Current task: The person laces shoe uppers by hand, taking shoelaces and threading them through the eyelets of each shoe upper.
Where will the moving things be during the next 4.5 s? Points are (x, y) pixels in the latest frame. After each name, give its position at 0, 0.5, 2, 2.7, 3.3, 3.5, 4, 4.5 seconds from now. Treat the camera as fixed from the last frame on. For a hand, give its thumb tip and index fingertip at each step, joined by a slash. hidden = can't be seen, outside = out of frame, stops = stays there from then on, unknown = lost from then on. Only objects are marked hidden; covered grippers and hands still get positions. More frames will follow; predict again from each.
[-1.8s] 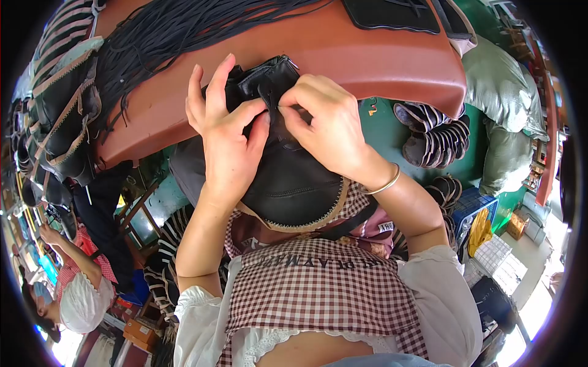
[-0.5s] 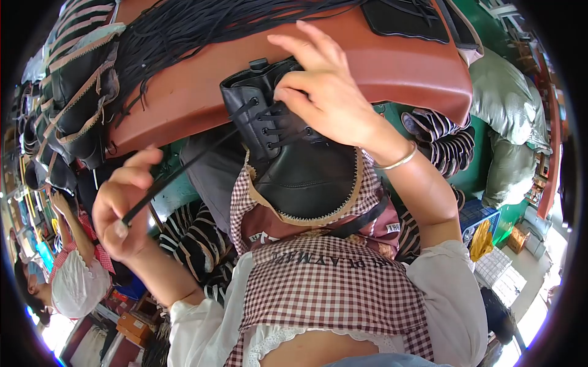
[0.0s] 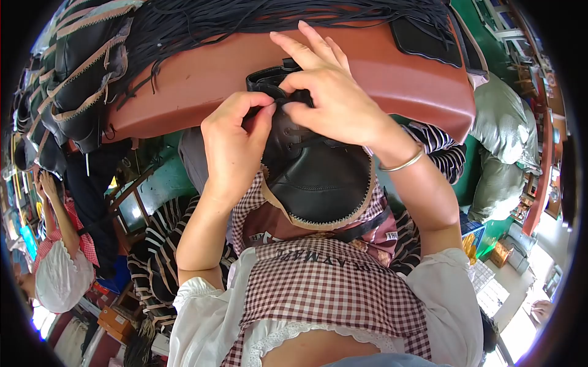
black leather shoe upper: (311, 156) (312, 154) (314, 154) (326, 158) (329, 150) (327, 150) (315, 147) (250, 145)
black shoelace: (283, 115) (283, 113) (302, 100) (333, 125) (333, 107) (335, 117) (310, 119) hidden
left hand: (266, 109)/(266, 102) (267, 112)/(267, 107) (218, 7)/outside (316, 109)/(324, 102) (319, 95)/(324, 91) (314, 92)/(320, 84) (245, 118)/(238, 118) (250, 21)/(262, 16)
right hand: (291, 105)/(291, 97) (289, 98)/(290, 96) (321, 93)/(317, 85) (348, 131)/(336, 115) (348, 109)/(350, 99) (362, 97)/(367, 97) (357, 81)/(365, 58) (333, 207)/(323, 213)

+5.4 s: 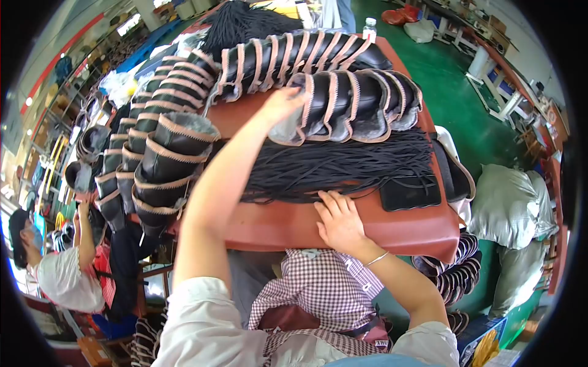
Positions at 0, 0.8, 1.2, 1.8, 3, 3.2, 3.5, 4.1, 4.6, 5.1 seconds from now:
black leather shoe upper: (294, 112) (312, 260) (317, 288) (319, 281) stops
black shoelace: hidden hidden hidden hidden (268, 186) (253, 165) (271, 173) (362, 266) (382, 303) (321, 274)
left hand: (305, 103)/(300, 98) (272, 227)/(281, 222) (336, 271)/(327, 250) (301, 187)/(299, 184) (207, 191)/(205, 189) (144, 189)/(144, 188) (143, 213)/(143, 213) (184, 281)/(182, 279) (208, 286)/(206, 284) (182, 279)/(186, 279)
right hand: (319, 225)/(319, 204) (345, 233)/(332, 236) (340, 258)/(334, 260) (359, 265)/(365, 260) (326, 187)/(326, 182) (362, 154)/(360, 152) (406, 148)/(402, 146) (499, 210)/(497, 210) (494, 260)/(491, 262) (424, 235)/(424, 236)

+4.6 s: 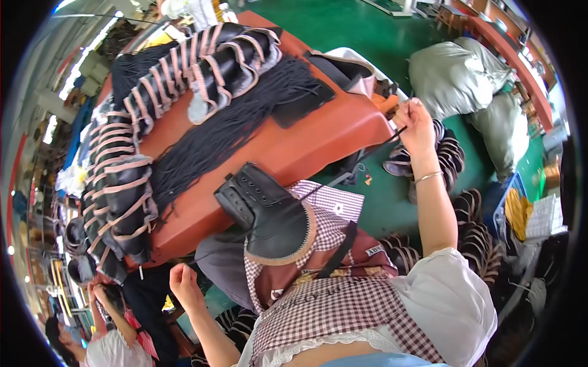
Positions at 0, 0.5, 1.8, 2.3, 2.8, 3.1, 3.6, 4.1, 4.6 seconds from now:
black shoelace: (308, 195) (252, 203) (263, 202) (243, 200) (242, 215) (242, 223) (247, 216) (238, 215) (227, 234)
left hand: (186, 266)/(184, 266) (171, 276)/(175, 275) (262, 208)/(259, 203) (146, 174)/(145, 172) (206, 244)/(204, 241) (169, 283)/(169, 278) (186, 267)/(189, 260) (179, 265)/(182, 258) (179, 270)/(183, 266)
right hand: (412, 100)/(410, 103) (318, 122)/(319, 123) (268, 199)/(271, 194) (299, 188)/(294, 185) (245, 193)/(246, 188) (219, 185)/(227, 181) (219, 151)/(228, 148) (242, 168)/(243, 163) (228, 186)/(237, 177)

